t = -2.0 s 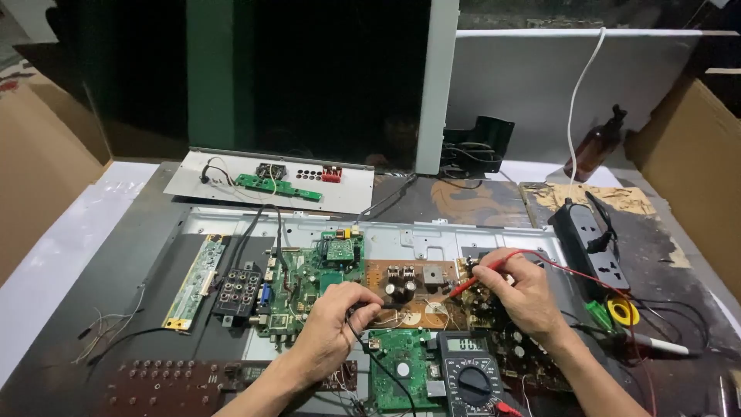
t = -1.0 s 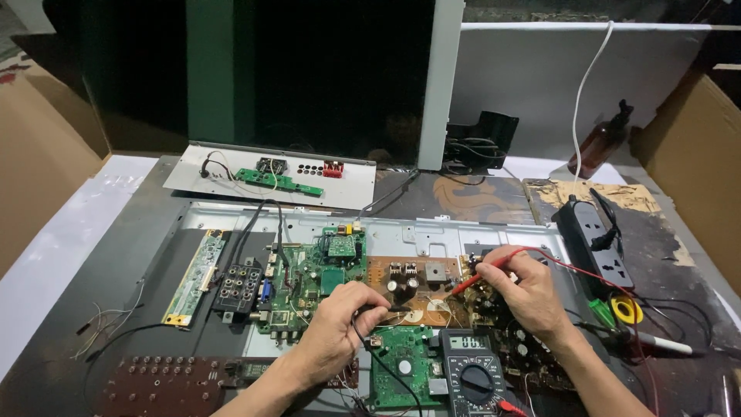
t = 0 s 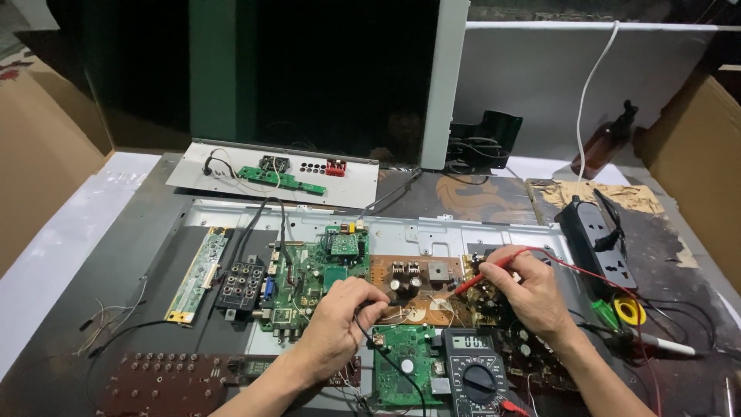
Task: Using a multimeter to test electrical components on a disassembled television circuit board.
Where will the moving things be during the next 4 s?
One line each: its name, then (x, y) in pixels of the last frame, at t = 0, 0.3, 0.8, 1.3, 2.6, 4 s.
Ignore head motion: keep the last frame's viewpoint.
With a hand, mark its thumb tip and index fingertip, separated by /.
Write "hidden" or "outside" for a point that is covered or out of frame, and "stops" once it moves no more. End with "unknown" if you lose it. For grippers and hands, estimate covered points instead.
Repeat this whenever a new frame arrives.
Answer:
black multimeter probe: (377, 303) (378, 304) (376, 302) (365, 298) (403, 304) (402, 305)
left hand: (382, 304)/(385, 308) (383, 306)/(385, 311) (381, 302)/(383, 308) (370, 296)/(372, 302) (402, 314)/(410, 302) (400, 318)/(408, 304)
right hand: (486, 269)/(484, 272) (485, 269)/(484, 272) (485, 268)/(483, 272) (486, 269)/(484, 272) (472, 281)/(470, 284) (471, 285)/(468, 285)

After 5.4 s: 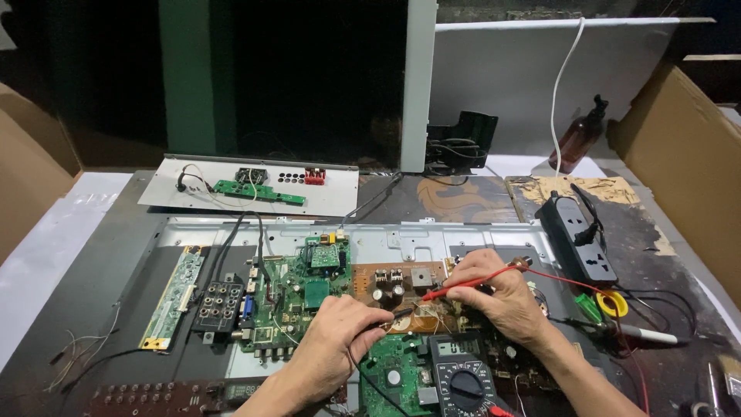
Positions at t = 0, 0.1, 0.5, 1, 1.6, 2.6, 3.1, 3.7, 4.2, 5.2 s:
red multimeter probe: (461, 285) (461, 285) (461, 288) (475, 279) (462, 285) (460, 288) (471, 282) stops
right hand: (450, 293)/(446, 289) (450, 294)/(446, 290) (450, 292)/(448, 295) (465, 280)/(462, 284) (453, 291)/(447, 289) (451, 295)/(445, 293) (461, 283)/(457, 285) stops

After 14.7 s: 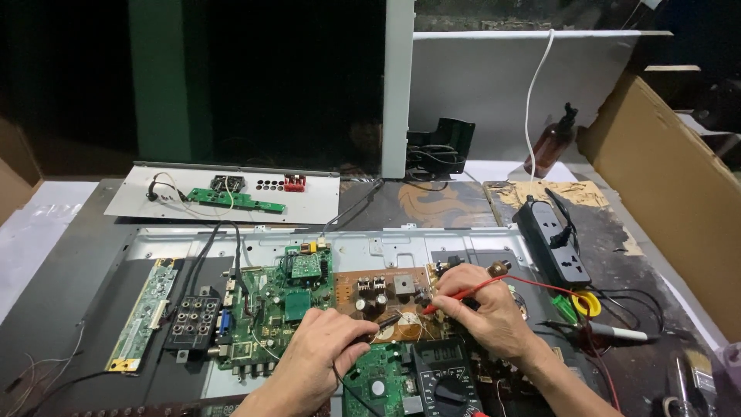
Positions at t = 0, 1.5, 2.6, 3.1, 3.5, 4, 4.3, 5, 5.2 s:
right hand: (436, 300)/(434, 303) (428, 311)/(421, 310) (438, 304)/(432, 304) (436, 305)/(432, 308) (440, 300)/(435, 303) (441, 300)/(435, 304) (442, 300)/(436, 303) (436, 311)/(427, 305) (430, 315)/(424, 307)

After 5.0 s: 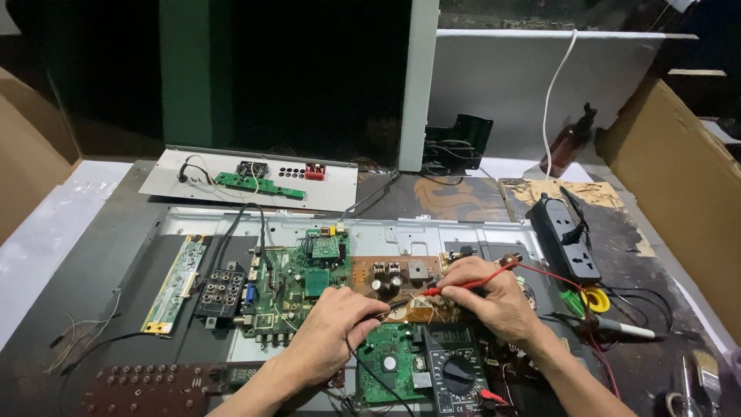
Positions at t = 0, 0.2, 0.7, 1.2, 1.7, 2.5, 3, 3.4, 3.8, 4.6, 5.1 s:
right hand: (447, 293)/(439, 288) (442, 297)/(436, 289) (442, 295)/(435, 289) (455, 287)/(449, 285) (454, 289)/(449, 289) (457, 286)/(452, 285) (453, 296)/(449, 301) (456, 284)/(452, 289) stops

